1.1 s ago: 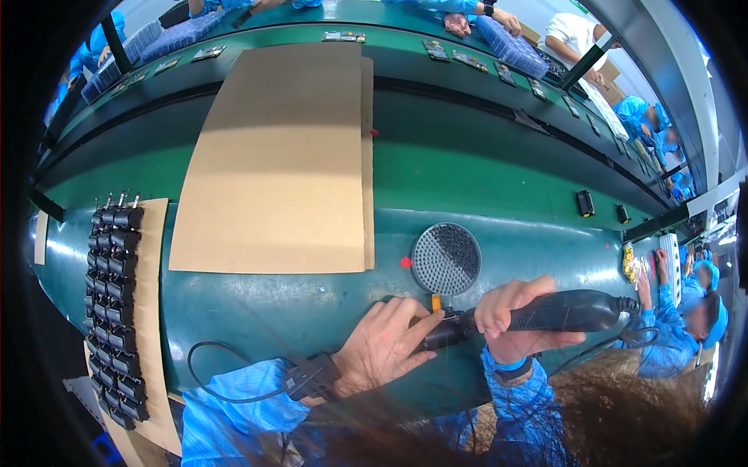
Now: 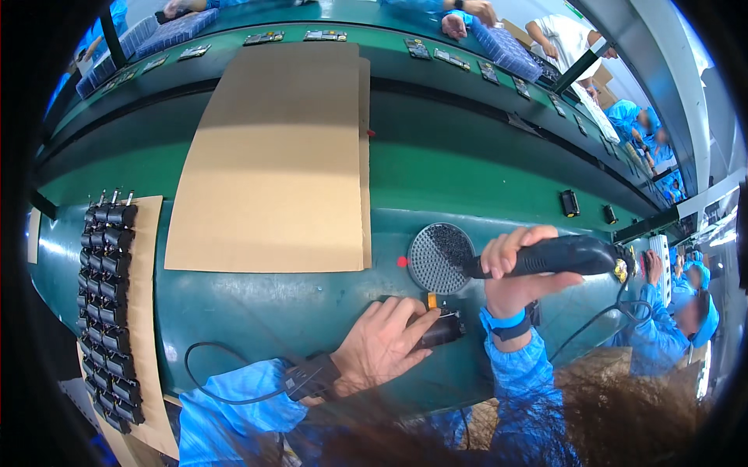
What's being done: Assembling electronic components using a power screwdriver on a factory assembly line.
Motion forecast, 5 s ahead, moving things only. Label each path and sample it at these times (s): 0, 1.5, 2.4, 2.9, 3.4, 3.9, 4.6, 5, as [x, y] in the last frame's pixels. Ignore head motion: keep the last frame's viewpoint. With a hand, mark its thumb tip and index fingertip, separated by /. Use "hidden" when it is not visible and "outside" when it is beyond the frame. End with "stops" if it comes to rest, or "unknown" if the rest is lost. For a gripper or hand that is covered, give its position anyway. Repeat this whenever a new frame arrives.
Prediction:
black power screwdriver: [547, 257] [535, 323] [528, 334] [528, 322] [578, 286] [592, 292] [597, 287] [600, 284]
black plastic component with yellow part: [439, 330] [428, 336] [428, 337] [431, 335] [431, 332] [428, 340] [148, 447] [134, 442]
left hand: [423, 354]/[436, 315] [427, 353]/[430, 307] [428, 353]/[430, 307] [427, 353]/[430, 304] [415, 356]/[417, 313] [391, 379]/[419, 347] [159, 454]/[129, 439] [145, 432]/[115, 419]
right hand: [589, 290]/[530, 240] [572, 358]/[502, 310] [555, 372]/[486, 322] [565, 356]/[494, 309] [611, 300]/[574, 275] [616, 305]/[581, 279] unknown

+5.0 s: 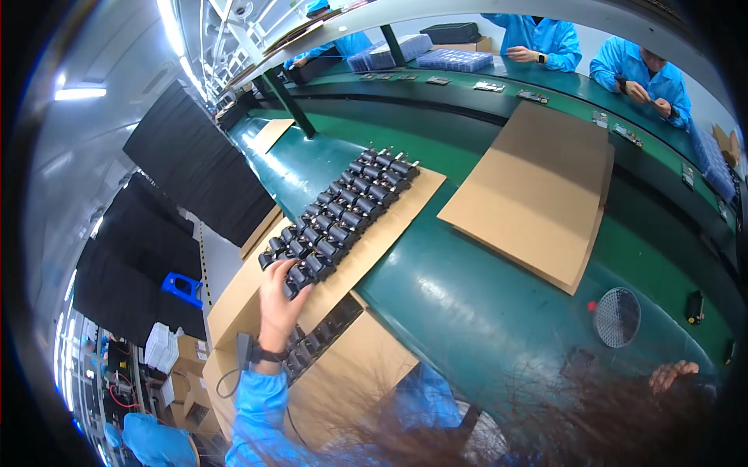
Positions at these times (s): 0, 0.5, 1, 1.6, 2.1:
black power screwdriver: [697, 384] [489, 418] [402, 408] [485, 385] [679, 397]
black plastic component with yellow part: [695, 307] [695, 307] [695, 307] [695, 307] [676, 298]
left hand: [312, 289]/[297, 262] [568, 219]/[566, 204] [564, 195]/[562, 182] [641, 222]/[640, 210] [662, 286]/[682, 294]
right hand: [691, 406]/[681, 372] [447, 429]/[459, 385] [396, 420]/[412, 375] [480, 407]/[510, 358] [668, 388]/[672, 372]

